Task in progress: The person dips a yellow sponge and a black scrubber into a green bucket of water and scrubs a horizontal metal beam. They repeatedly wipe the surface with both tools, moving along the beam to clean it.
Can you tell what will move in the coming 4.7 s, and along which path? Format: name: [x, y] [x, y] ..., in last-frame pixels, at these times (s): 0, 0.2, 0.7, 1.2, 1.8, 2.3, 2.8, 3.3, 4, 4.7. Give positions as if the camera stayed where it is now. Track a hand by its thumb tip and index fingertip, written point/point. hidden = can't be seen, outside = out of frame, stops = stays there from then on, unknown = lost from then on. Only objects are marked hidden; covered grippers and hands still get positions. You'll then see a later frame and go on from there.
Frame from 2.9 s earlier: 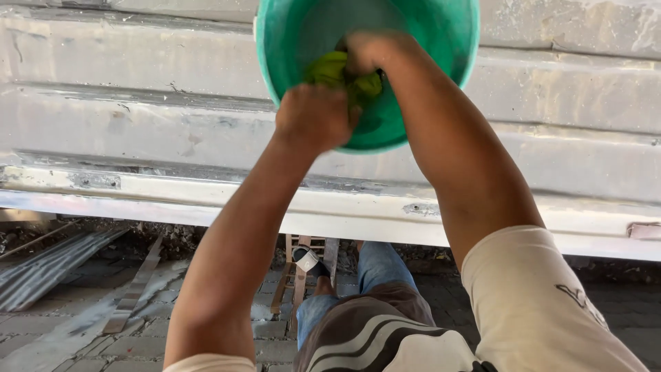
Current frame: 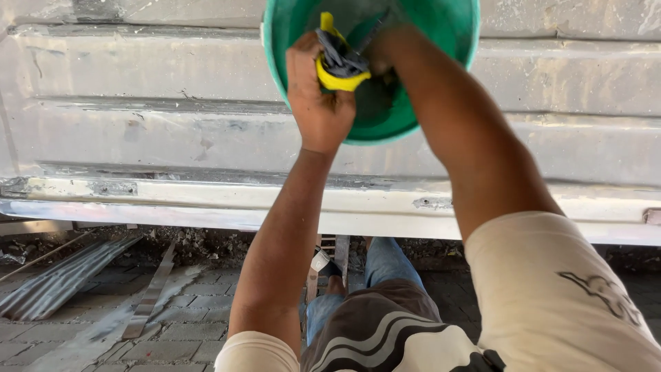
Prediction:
yellow cloth sponge: [340, 64] [337, 54] [325, 41] [340, 42] [346, 42] [372, 59] [367, 53] [351, 175] hidden hidden
black scrubber pad with yellowish backing: hidden [392, 60] [382, 46] [417, 39] [432, 20] [410, 32] [418, 24] [417, 110] [362, 185] [360, 186]
left hand: [342, 74]/[327, 41] [338, 62]/[321, 29] [335, 42]/[308, 17] [347, 47]/[319, 10] [351, 45]/[334, 4] [377, 66]/[368, 19] [377, 63]/[360, 28] [355, 173]/[350, 162] [338, 181]/[344, 182] [334, 187]/[339, 190]

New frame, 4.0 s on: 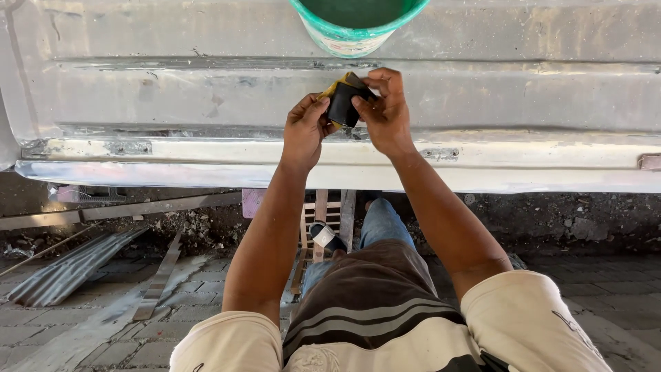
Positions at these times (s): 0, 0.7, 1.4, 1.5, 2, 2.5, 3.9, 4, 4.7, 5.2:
yellow cloth sponge: hidden hidden hidden hidden [341, 122] [341, 122] [341, 122] [341, 122] [294, 159] [314, 170]
black scrubber pad with yellowish backing: [347, 101] [344, 99] [336, 100] [340, 103] [339, 98] [337, 114] [372, 144] [375, 152] [380, 175] [406, 175]
left hand: [325, 98]/[331, 100] [320, 99]/[325, 102] [309, 94]/[321, 95] [308, 93]/[319, 95] [321, 94]/[328, 93] [327, 111]/[324, 85] [366, 171]/[364, 146] [356, 155]/[351, 130] [298, 163]/[292, 145] [312, 177]/[305, 157]
right hand: [355, 102]/[361, 83] [357, 93]/[364, 92] [354, 89]/[360, 80] [352, 88]/[357, 78] [335, 94]/[343, 81] [353, 120]/[347, 94] [378, 142]/[374, 144] [382, 146]/[378, 146] [365, 182]/[373, 172] [384, 177]/[386, 169]

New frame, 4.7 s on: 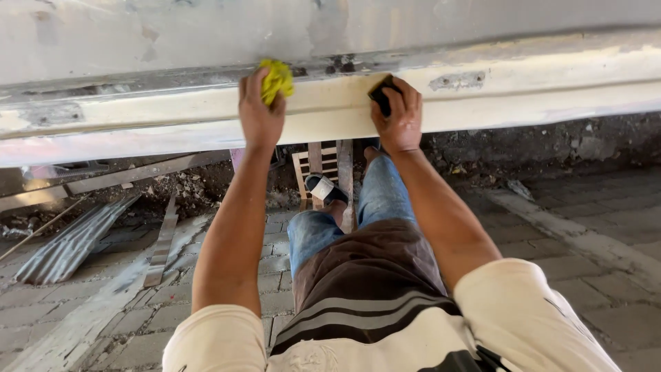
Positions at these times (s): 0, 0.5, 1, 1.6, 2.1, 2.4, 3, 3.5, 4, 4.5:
yellow cloth sponge: [275, 81] [302, 95] [288, 92] [317, 70] [306, 88] [286, 90] [266, 95] [268, 94] [267, 91] [274, 95]
black scrubber pad with yellowish backing: [384, 94] [416, 91] [423, 90] [324, 108] [322, 99] [435, 86] [374, 90] [374, 92] [429, 83] [429, 90]
left hand: [283, 92]/[271, 68] [302, 111]/[291, 85] [297, 108]/[280, 86] [314, 74]/[305, 67] [306, 100]/[295, 87] [290, 103]/[277, 89] [274, 103]/[257, 91] [276, 102]/[259, 91] [275, 101]/[260, 91] [283, 99]/[268, 91]
right hand: [367, 105]/[376, 91] [389, 98]/[391, 86] [404, 92]/[411, 84] [329, 121]/[330, 109] [331, 105]/[335, 94] [410, 87]/[423, 81] [362, 90]/[372, 84] [357, 92]/[364, 87] [399, 89]/[406, 83] [403, 90]/[410, 86]

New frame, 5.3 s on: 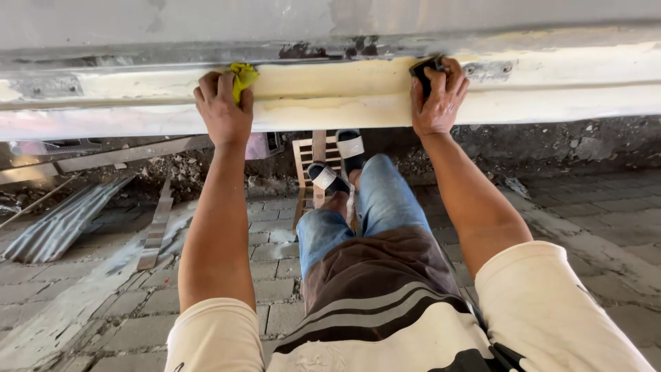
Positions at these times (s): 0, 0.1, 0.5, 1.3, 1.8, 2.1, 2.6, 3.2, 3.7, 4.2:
yellow cloth sponge: [243, 77] [246, 73] [250, 78] [251, 79] [254, 80] [252, 74] [255, 79] [253, 75] [252, 81] [257, 79]
black scrubber pad with yellowish backing: [427, 74] [431, 72] [432, 73] [433, 75] [434, 77] [437, 69] [442, 76] [437, 76] [433, 78] [437, 74]
left hand: [249, 85]/[233, 72] [252, 87]/[235, 73] [253, 86]/[237, 70] [255, 87]/[239, 73] [258, 86]/[242, 75] [258, 83]/[242, 74] [261, 87]/[246, 76] [257, 84]/[242, 75] [257, 88]/[243, 79] [263, 86]/[250, 78]
right hand: [417, 79]/[429, 70] [416, 80]/[429, 72] [418, 77]/[432, 67] [421, 79]/[436, 67] [424, 77]/[438, 67] [428, 75]/[440, 64] [434, 80]/[446, 71] [433, 80]/[445, 62] [425, 79]/[437, 69] [427, 78]/[440, 69]

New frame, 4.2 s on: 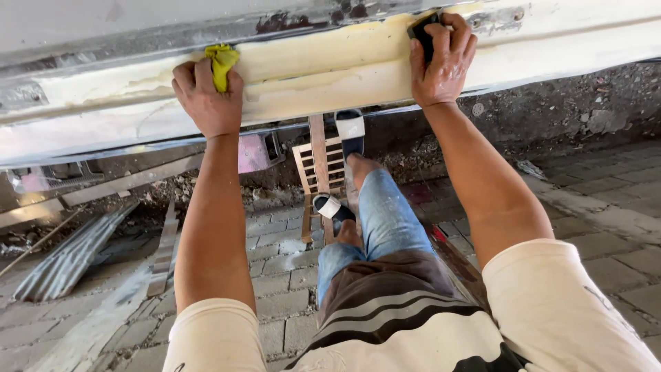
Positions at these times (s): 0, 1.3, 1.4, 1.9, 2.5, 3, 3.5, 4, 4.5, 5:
yellow cloth sponge: [221, 63] [256, 60] [259, 64] [258, 60] [257, 65] [273, 62] [275, 64] [269, 61] [315, 55] [220, 65]
black scrubber pad with yellowish backing: [426, 34] [436, 41] [348, 54] [367, 45] [286, 63] [310, 64] [314, 67] [320, 58] [444, 50] [440, 47]
left hand: [229, 71]/[212, 62] [263, 70]/[246, 56] [261, 71]/[243, 56] [262, 73]/[246, 61] [265, 73]/[248, 64] [275, 74]/[259, 51] [281, 77]/[267, 57] [277, 77]/[265, 51] [322, 66]/[313, 48] [242, 83]/[247, 65]
right hand: [415, 41]/[428, 27] [410, 39]/[418, 37] [357, 46]/[366, 42] [363, 48]/[373, 38] [298, 68]/[306, 56] [324, 65]/[332, 58] [328, 65]/[335, 57] [332, 60]/[336, 55] [432, 51]/[445, 49] [420, 53]/[431, 48]

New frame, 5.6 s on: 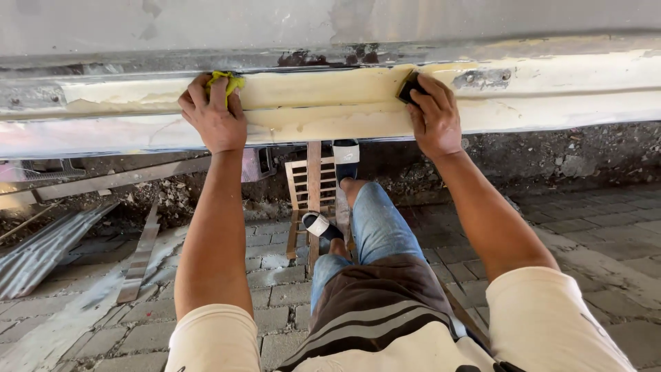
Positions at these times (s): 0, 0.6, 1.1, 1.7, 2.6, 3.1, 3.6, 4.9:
yellow cloth sponge: [225, 84] [225, 86] [225, 89] [223, 90] [327, 87] [133, 93] [209, 86] [233, 85]
black scrubber pad with yellowish backing: [412, 89] [364, 87] [349, 94] [364, 91] [357, 94] [341, 95] [389, 91] [346, 66]
left hand: [237, 95]/[229, 80] [236, 99]/[227, 85] [236, 96]/[228, 81] [237, 98]/[227, 84] [317, 99]/[310, 82] [149, 93]/[137, 88] [218, 92]/[209, 83] [245, 90]/[235, 80]
right hand: [394, 105]/[395, 92] [358, 102]/[355, 97] [342, 111]/[340, 101] [353, 109]/[349, 101] [361, 113]/[361, 104] [341, 106]/[339, 99] [370, 106]/[367, 98] [350, 73]/[344, 59]

